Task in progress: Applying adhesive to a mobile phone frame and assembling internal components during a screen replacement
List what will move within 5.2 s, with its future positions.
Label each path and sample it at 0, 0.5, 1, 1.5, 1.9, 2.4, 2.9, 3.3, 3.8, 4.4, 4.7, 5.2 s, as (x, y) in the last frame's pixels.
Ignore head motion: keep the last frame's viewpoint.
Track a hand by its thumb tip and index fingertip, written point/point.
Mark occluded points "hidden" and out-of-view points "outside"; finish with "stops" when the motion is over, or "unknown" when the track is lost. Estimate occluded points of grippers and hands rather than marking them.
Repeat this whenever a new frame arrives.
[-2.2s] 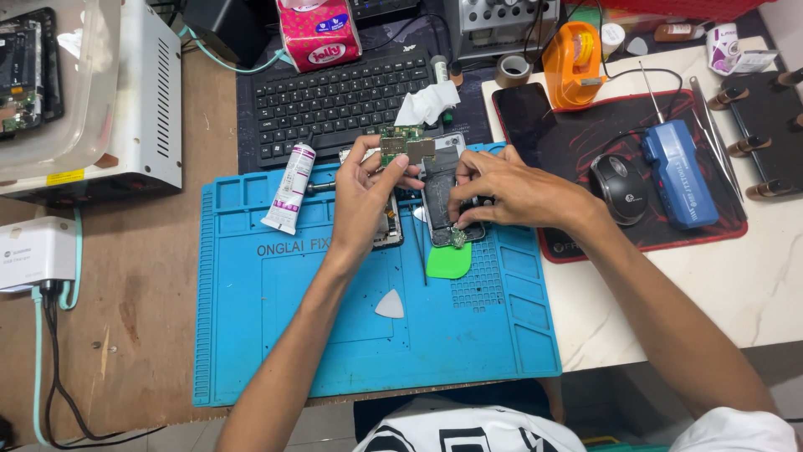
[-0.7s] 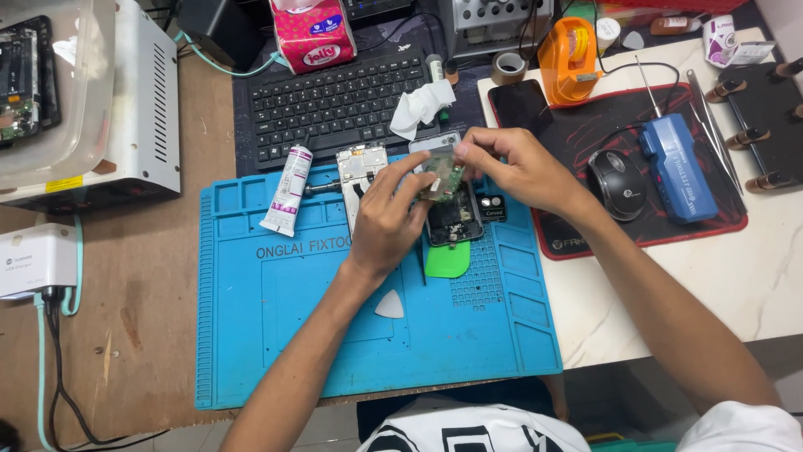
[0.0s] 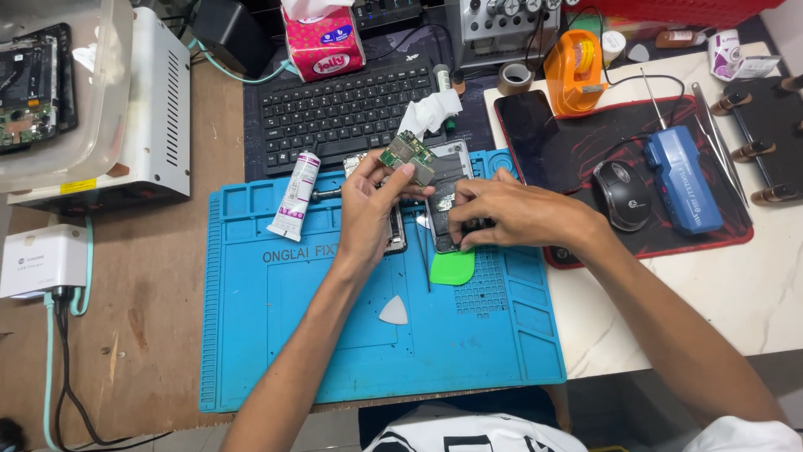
green phone motherboard: (409, 157) (408, 158) (421, 174) (428, 175) (433, 178) (433, 178) (432, 188) (430, 191) (427, 195) (417, 192) (415, 188) (413, 181)
tiny black camera module: hidden (462, 160) (455, 157) (455, 152) (449, 160) (446, 165) (439, 173) (438, 177) hidden hidden hidden hidden
left hand: (411, 169)/(411, 153) (414, 169)/(413, 155) (406, 198)/(430, 152) (424, 178)/(407, 135) (431, 180)/(429, 146) (433, 182)/(429, 153) (434, 180)/(438, 163) (433, 182)/(437, 165) (427, 183)/(430, 173) (412, 175)/(416, 164) (410, 171)/(414, 159) (402, 171)/(406, 154)
right hand: (468, 250)/(455, 246) (464, 169)/(466, 151) (460, 166)/(458, 148) (458, 157)/(456, 139) (454, 163)/(450, 148) (450, 171)/(446, 155) (448, 180)/(444, 167) (445, 185)/(440, 170) (443, 183)/(435, 167) (472, 235)/(462, 231) (475, 239)/(468, 237) (478, 237)/(470, 227)

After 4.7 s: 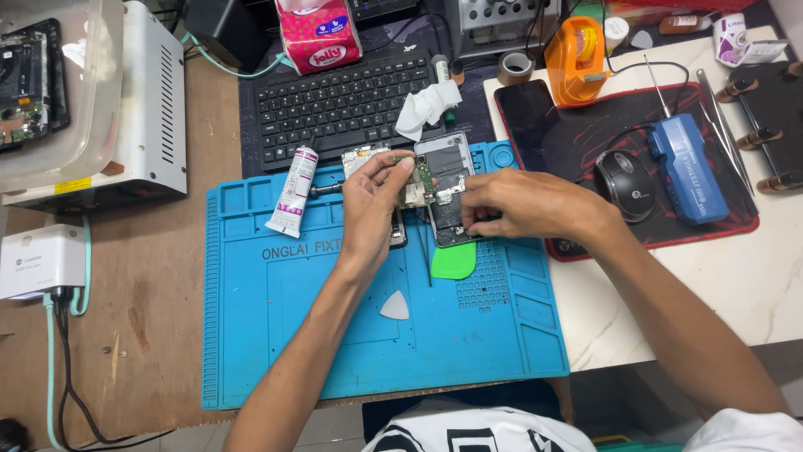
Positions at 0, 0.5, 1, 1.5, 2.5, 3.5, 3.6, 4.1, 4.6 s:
green phone motherboard: (417, 181) (415, 173) (429, 171) (426, 165) (426, 177) (417, 179) (417, 179) (416, 176) (419, 169)
left hand: (411, 163)/(415, 151) (403, 163)/(406, 146) (431, 177)/(429, 165) (406, 185)/(432, 154) (429, 175)/(424, 139) (426, 175)/(418, 153) (427, 174)/(418, 153) (419, 168)/(410, 151) (412, 180)/(408, 136)
right hand: (478, 232)/(471, 230) (481, 229)/(473, 219) (470, 173)/(470, 165) (463, 156)/(457, 146) (446, 169)/(439, 165) (453, 162)/(445, 150) (454, 160)/(447, 148) (445, 167)/(441, 161) (463, 192)/(460, 180)

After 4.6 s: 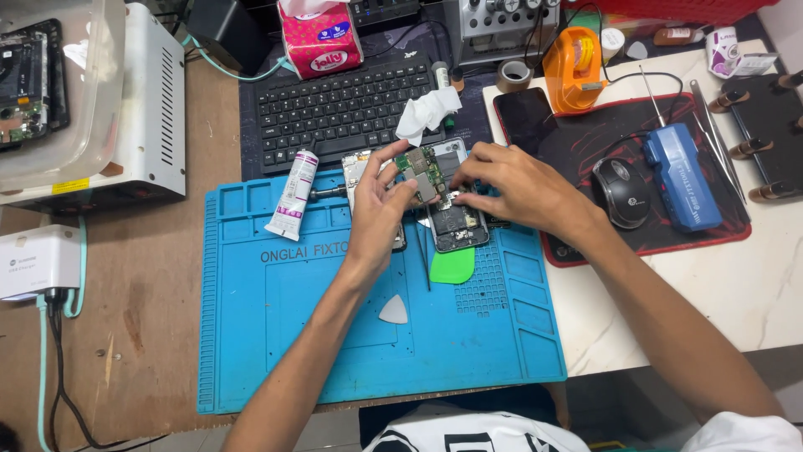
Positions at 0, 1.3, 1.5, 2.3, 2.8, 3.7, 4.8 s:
green phone motherboard: (420, 175) (430, 173) (436, 183) (396, 187) (396, 187) (458, 125) (448, 159)
silver phone frame with black flex cable: (371, 198) (371, 198) (371, 198) (371, 198) (371, 198) (408, 186) (443, 197)
left hand: (414, 185)/(410, 142) (412, 176)/(414, 152) (418, 178)/(421, 155) (342, 184)/(339, 171) (347, 193)/(338, 163) (402, 172)/(396, 139) (438, 187)/(437, 153)
right hand: (463, 198)/(461, 186) (456, 162)/(440, 145) (458, 165)/(436, 152) (407, 186)/(401, 192) (408, 184)/(404, 187) (476, 132)/(474, 116) (467, 147)/(466, 134)

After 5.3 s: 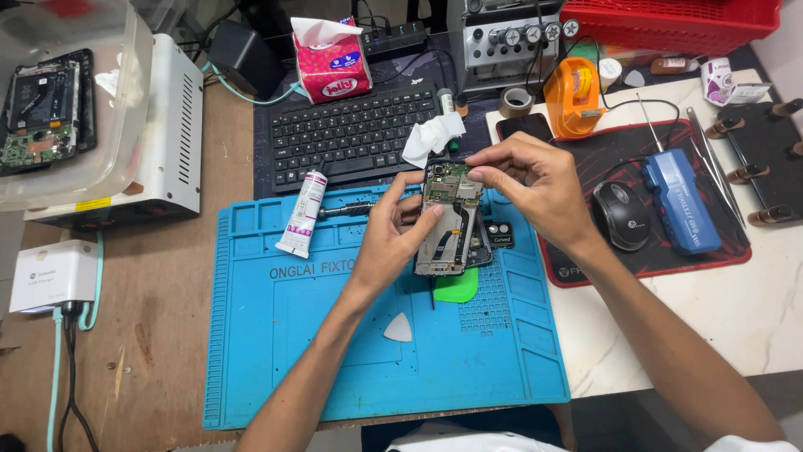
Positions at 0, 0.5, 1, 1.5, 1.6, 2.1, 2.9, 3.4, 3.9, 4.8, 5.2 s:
green phone motherboard: (453, 185) (452, 189) (447, 185) (442, 180) (443, 181) (444, 192) (448, 203) (444, 193) (435, 185) (404, 168) (374, 148)
silver phone frame with black flex cable: (448, 218) (444, 223) (447, 221) (444, 218) (444, 219) (444, 228) (449, 237) (441, 231) (436, 223) (416, 206) (393, 182)
left hand: (442, 208)/(438, 175) (430, 200)/(434, 183) (430, 197)/(434, 185) (422, 193)/(425, 185) (422, 195)/(423, 187) (429, 200)/(434, 201) (426, 195)/(426, 220) (432, 197)/(439, 206) (424, 191)/(432, 200) (390, 177)/(401, 172) (359, 171)/(367, 157)
right hand: (473, 169)/(469, 156) (470, 175)/(474, 159) (467, 169)/(472, 156) (464, 175)/(454, 169) (466, 176)/(456, 170) (460, 185)/(454, 176) (461, 199)/(456, 190) (452, 188)/(448, 180) (438, 203)/(435, 190) (464, 172)/(460, 162) (462, 198)/(460, 185)

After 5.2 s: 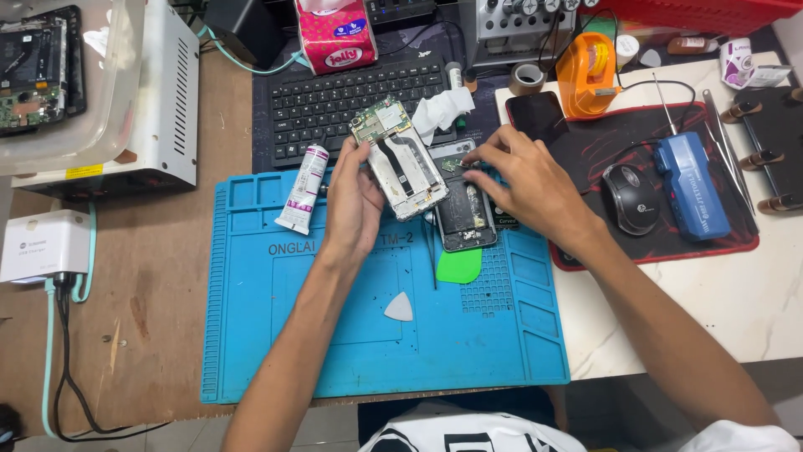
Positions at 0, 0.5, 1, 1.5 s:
green phone motherboard: (380, 122) (377, 114) (355, 155) (376, 165)
silver phone frame with black flex cable: (399, 158) (401, 146) (396, 156) (418, 151)
small green circuit board: (452, 164) (459, 162) (465, 157) (483, 119)
left hand: (364, 145)/(372, 131) (395, 160)/(368, 123) (390, 158)/(372, 142) (395, 152)/(387, 137)
right hand: (470, 177)/(468, 163) (465, 168)/(464, 161) (470, 162)/(475, 158) (494, 131)/(495, 120)

